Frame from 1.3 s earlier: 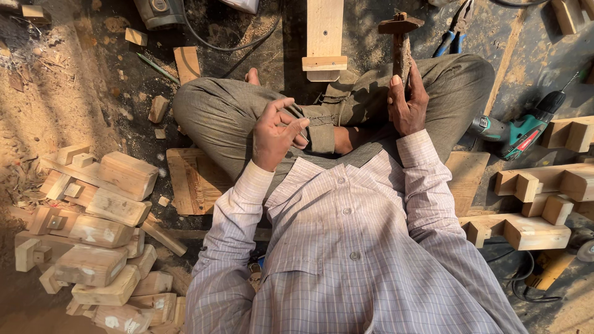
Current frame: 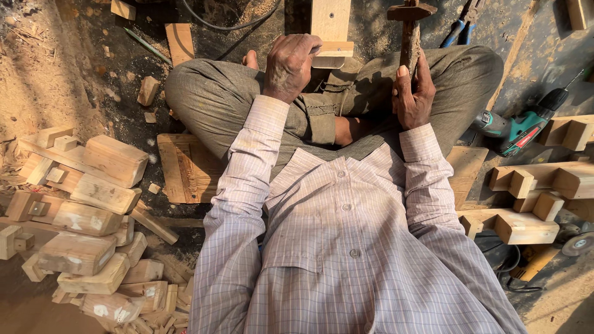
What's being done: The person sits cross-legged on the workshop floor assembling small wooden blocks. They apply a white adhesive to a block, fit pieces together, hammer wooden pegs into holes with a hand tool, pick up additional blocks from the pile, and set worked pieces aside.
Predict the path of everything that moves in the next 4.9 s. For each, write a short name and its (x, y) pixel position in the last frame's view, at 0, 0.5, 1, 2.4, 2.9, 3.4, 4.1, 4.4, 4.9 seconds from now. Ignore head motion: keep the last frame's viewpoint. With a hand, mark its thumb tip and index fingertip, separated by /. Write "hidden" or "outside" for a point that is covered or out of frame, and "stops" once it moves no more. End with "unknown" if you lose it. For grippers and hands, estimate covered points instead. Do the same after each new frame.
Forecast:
wooden-handled hammer: (410, 39) (410, 40) (410, 41) (390, 54) (355, 64) (357, 58) (369, 52) (359, 61) (346, 61)
left hand: (311, 48)/(315, 44) (311, 48)/(316, 43) (311, 53)/(320, 45) (318, 55)/(323, 40) (320, 53)/(326, 37) (320, 52)/(327, 38) (321, 52)/(329, 37) (321, 50)/(330, 35) (318, 46)/(328, 29)
right hand: (403, 69)/(416, 44) (402, 70)/(417, 45) (402, 70)/(417, 45) (388, 83)/(404, 53) (367, 91)/(383, 56) (370, 93)/(387, 58) (375, 88)/(395, 55) (368, 92)/(383, 59) (362, 89)/(373, 56)

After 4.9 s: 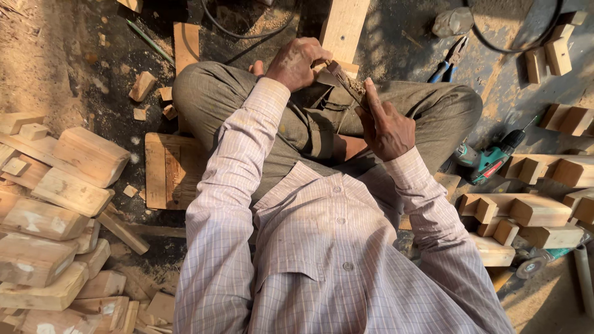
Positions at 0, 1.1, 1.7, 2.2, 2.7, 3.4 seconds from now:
wooden-handled hammer: (348, 85) (391, 75) (387, 75) (387, 84) (387, 92) (387, 92)
wooden plank assembly with block and crosspiece: (343, 37) (351, 40) (398, 111) (524, 178) (592, 288) (466, 295)
left hand: (318, 68)/(329, 54) (326, 79)/(331, 53) (339, 59)/(340, 57) (404, 46)/(404, 65) (371, 85)/(371, 84) (343, 63)/(343, 62)
right hand: (359, 112)/(373, 84) (386, 101)/(407, 79) (359, 94)/(418, 55) (351, 124)/(394, 75) (430, 206)/(460, 205) (423, 253)/(422, 267)

